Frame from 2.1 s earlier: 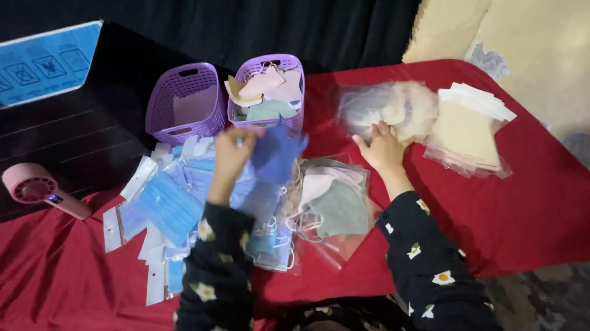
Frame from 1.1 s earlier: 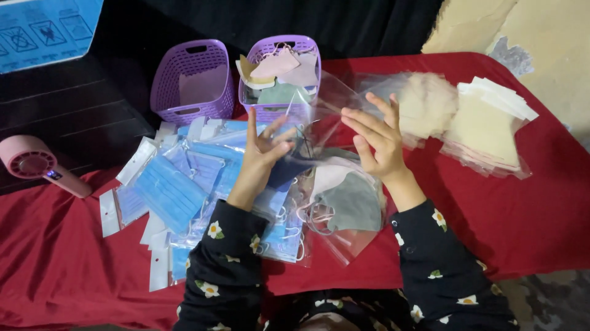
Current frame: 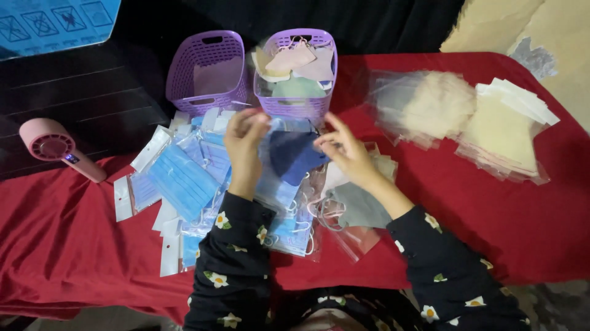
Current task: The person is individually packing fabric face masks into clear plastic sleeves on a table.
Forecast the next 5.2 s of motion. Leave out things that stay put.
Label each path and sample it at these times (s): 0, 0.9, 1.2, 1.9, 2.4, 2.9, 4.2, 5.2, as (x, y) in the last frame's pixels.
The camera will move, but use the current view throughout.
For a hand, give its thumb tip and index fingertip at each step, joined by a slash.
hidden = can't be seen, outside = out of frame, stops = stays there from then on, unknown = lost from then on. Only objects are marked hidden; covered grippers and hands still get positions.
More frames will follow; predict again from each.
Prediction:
dark blue fabric mask: (295, 154) (301, 168) (313, 137) (320, 123) (317, 127) (312, 135) (310, 148) (313, 131)
clear plastic sleeve: (281, 103) (248, 96) (252, 100) (251, 99) (252, 101) (255, 108) (288, 138) (297, 130)
left hand: (265, 117)/(254, 108) (262, 117)/(251, 104) (265, 119)/(254, 104) (260, 118)/(251, 104) (263, 119)/(254, 107) (259, 119)/(251, 108) (293, 138)/(296, 113) (295, 136)/(279, 98)
right hand: (321, 145)/(327, 112) (313, 164)/(319, 154) (331, 137)/(339, 136) (333, 134)/(339, 137) (328, 139)/(331, 137) (324, 140)/(328, 139) (323, 142)/(326, 146) (324, 144)/(331, 141)

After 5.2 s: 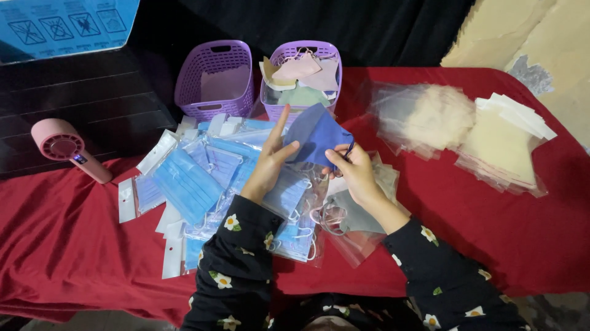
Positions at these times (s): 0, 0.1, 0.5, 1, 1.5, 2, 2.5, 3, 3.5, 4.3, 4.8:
dark blue fabric mask: (318, 138) (319, 140) (319, 140) (324, 139) (324, 143) (326, 137) (324, 140) (329, 136) (332, 136) (335, 136) (338, 139)
clear plastic sleeve: (302, 136) (304, 136) (307, 134) (314, 133) (316, 129) (322, 128) (323, 135) (329, 131) (333, 133) (337, 132) (341, 136)
left hand: (300, 142)/(285, 105) (300, 144)/(290, 107) (301, 145)/(289, 109) (306, 146)/(297, 109) (307, 142)/(308, 128) (320, 146)/(320, 142) (306, 143)/(271, 104) (318, 149)/(284, 113) (329, 150)/(321, 137) (344, 153)/(337, 145) (335, 146)/(334, 147)
right hand: (327, 151)/(334, 148) (328, 152)/(332, 149) (322, 156)/(323, 150) (321, 152)/(323, 149) (322, 151)/(323, 150) (335, 143)/(332, 137) (332, 147)/(330, 135) (339, 141)/(335, 131) (343, 136)/(344, 128) (359, 125)/(336, 129) (361, 126)/(343, 131)

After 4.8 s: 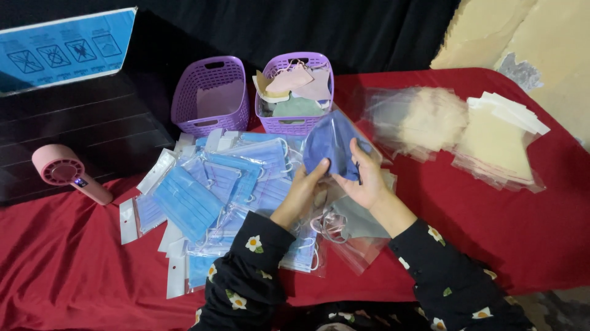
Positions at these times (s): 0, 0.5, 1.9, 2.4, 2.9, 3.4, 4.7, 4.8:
dark blue fabric mask: (334, 147) (284, 125) (360, 200) stops
clear plastic sleeve: (336, 144) (293, 128) (360, 211) stops
light pink fabric mask: (289, 79) (289, 79) (289, 78) (298, 83) (330, 183) (322, 177) stops
clear plastic sleeve: hidden hidden (395, 116) (393, 116) (384, 102) (322, 110) (310, 135) (299, 131)
left hand: (331, 155)/(331, 156) (260, 136)/(270, 134) (308, 83)/(296, 92) (297, 95)/(313, 83) (333, 162)/(333, 158) (303, 142)/(292, 121) (301, 137)/(300, 138) (299, 137)/(299, 138)
right hand: (355, 133)/(338, 139) (364, 126)/(344, 120) (386, 136)/(397, 129) (390, 136)/(399, 126) (386, 128)/(391, 108) (345, 148)/(330, 137) (330, 164)/(316, 149) (325, 172)/(311, 166)

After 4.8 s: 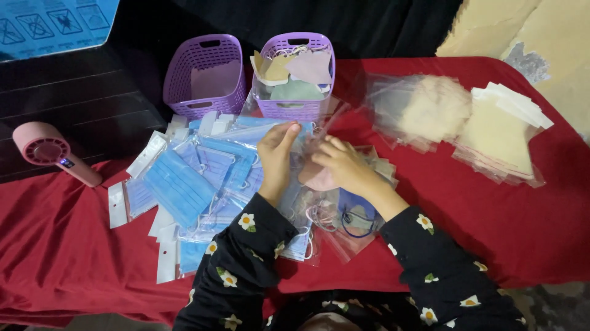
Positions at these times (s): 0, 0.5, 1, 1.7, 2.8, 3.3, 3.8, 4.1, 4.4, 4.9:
light pink fabric mask: (318, 171) (334, 165) (344, 118) (336, 119) (324, 143) (315, 138) (321, 131) (323, 133) (328, 133) (328, 135)
clear plastic sleeve: (300, 120) (288, 111) (280, 110) (274, 107) (317, 141) (315, 135) (321, 128) (324, 131) (328, 130) (332, 132)
left hand: (299, 126)/(299, 126) (294, 123)/(293, 121) (291, 122)/(289, 120) (293, 121)/(292, 120) (307, 141)/(306, 112) (304, 142)/(292, 110) (312, 142)/(295, 108) (322, 146)/(306, 114) (322, 148)/(302, 109) (337, 165)/(321, 143)
right hand: (325, 164)/(311, 156) (333, 149)/(333, 147) (365, 118)/(370, 119) (358, 122)/(364, 124) (345, 132)/(351, 133) (335, 143)/(340, 131) (339, 136)/(345, 124) (340, 134)/(345, 125) (345, 134)/(350, 123) (351, 131)/(354, 121)

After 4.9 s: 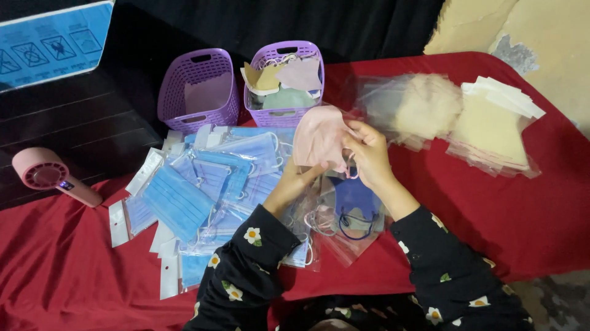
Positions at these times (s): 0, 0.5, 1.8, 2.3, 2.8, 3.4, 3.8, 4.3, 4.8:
light pink fabric mask: (320, 138) (316, 137) (305, 125) (319, 144) (341, 168) stops
clear plastic sleeve: (324, 135) (322, 137) (318, 127) (332, 149) (342, 176) stops
pale mauve fabric mask: (300, 74) (300, 74) (300, 74) (300, 74) (300, 74) (298, 73) (303, 55) (309, 168) (314, 167)
clear plastic sleeve: hidden hidden hidden hidden (383, 103) (383, 103) (383, 103) (380, 104) (359, 89)
left hand: (330, 167)/(314, 146) (325, 157)/(307, 130) (295, 132)/(301, 137) (307, 142)/(288, 118) (324, 126)/(310, 106) (320, 89)/(302, 91) (282, 69)/(292, 51) (300, 167)/(302, 168) (297, 151)/(307, 143)
right hand: (341, 133)/(344, 123) (337, 133)/(336, 129) (339, 127)/(336, 121) (371, 119)/(371, 114) (374, 134)/(385, 120) (372, 134)/(384, 121) (372, 135)/(383, 121) (371, 134)/(386, 122) (367, 121)/(371, 101)

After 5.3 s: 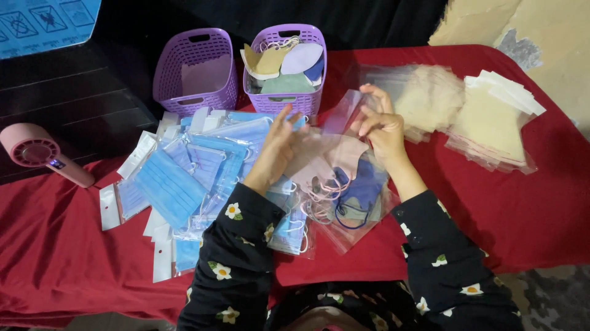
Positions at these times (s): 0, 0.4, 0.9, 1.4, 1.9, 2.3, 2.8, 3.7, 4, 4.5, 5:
pale mauve fabric mask: (312, 158) (312, 158) (312, 158) (312, 158) (309, 143) (342, 111) (323, 116) (336, 110) (326, 115) (332, 118) (317, 125)
clear plastic sleeve: (343, 112) (331, 142) (321, 114) (286, 106) (271, 119) (266, 124) (267, 120) (271, 115) (271, 115) (278, 118) (259, 112)
left hand: (288, 123)/(289, 104) (332, 160)/(328, 116) (307, 131)/(288, 103) (283, 118)/(273, 107) (280, 117)/(269, 108) (272, 117)/(244, 106) (270, 118)/(260, 101) (275, 123)/(268, 102) (276, 124)/(270, 102) (284, 128)/(277, 101) (274, 120)/(269, 94)
right hand: (348, 123)/(357, 129) (346, 124)/(345, 116) (336, 133)/(335, 108) (347, 116)/(340, 114) (322, 147)/(326, 141) (360, 109)/(360, 104) (338, 125)/(338, 115) (349, 120)/(350, 110) (339, 122)/(339, 112) (347, 119)/(346, 112) (333, 129)/(329, 120)

